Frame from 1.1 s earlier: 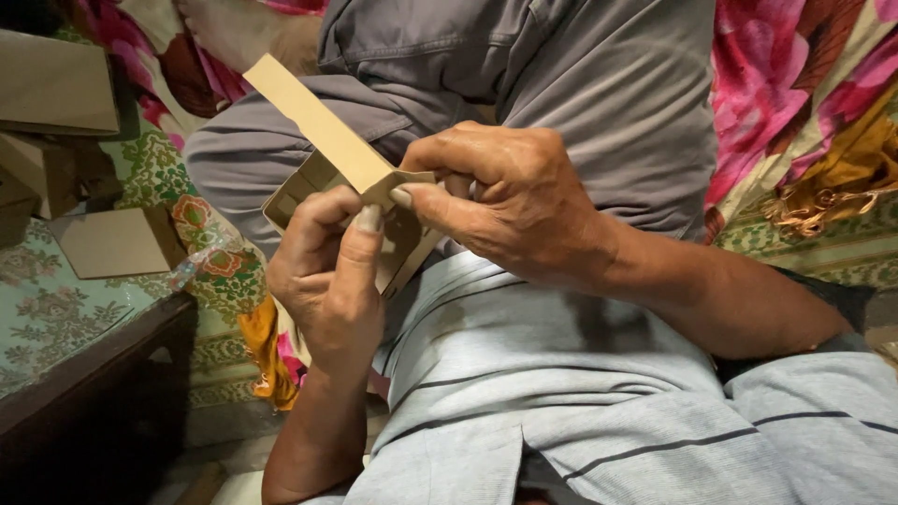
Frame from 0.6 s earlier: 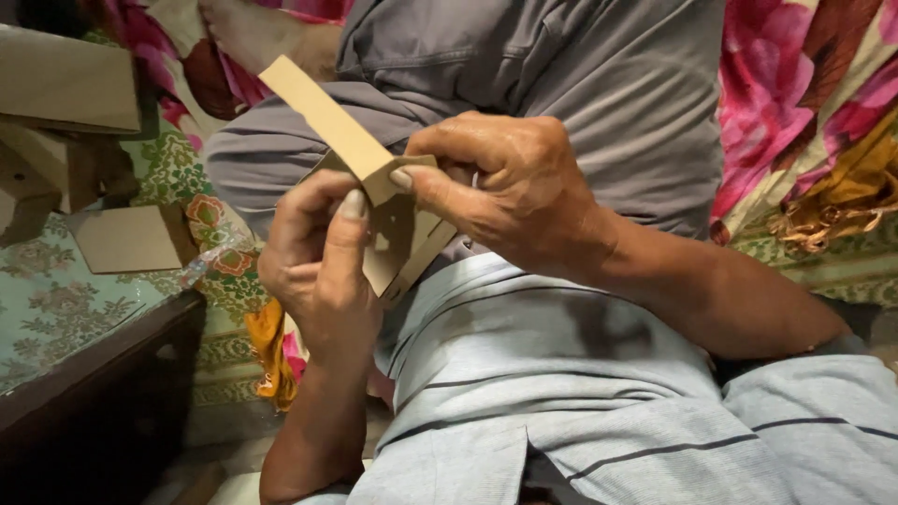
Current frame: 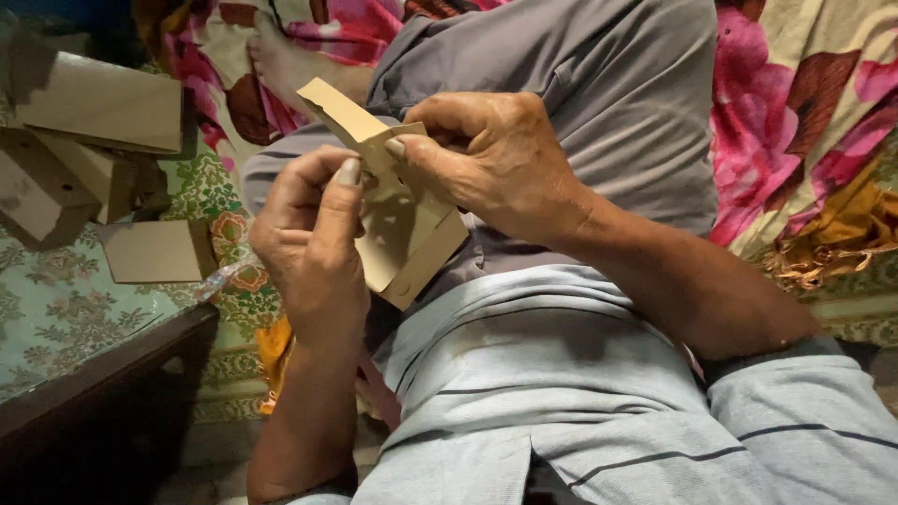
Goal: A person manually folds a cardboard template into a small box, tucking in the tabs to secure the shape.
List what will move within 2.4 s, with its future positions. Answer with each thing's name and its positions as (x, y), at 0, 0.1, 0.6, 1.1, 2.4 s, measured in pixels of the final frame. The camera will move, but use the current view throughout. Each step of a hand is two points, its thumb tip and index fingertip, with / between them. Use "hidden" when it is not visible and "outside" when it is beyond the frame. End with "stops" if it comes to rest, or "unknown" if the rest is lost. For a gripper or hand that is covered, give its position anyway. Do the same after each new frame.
left hand: (349, 166)/(354, 159) (355, 165)/(360, 162) (361, 167)/(366, 166) (362, 168)/(370, 173) (360, 167)/(364, 167)
right hand: (396, 140)/(404, 153) (397, 140)/(406, 153) (401, 140)/(405, 156) (393, 147)/(404, 157) (386, 156)/(393, 159)

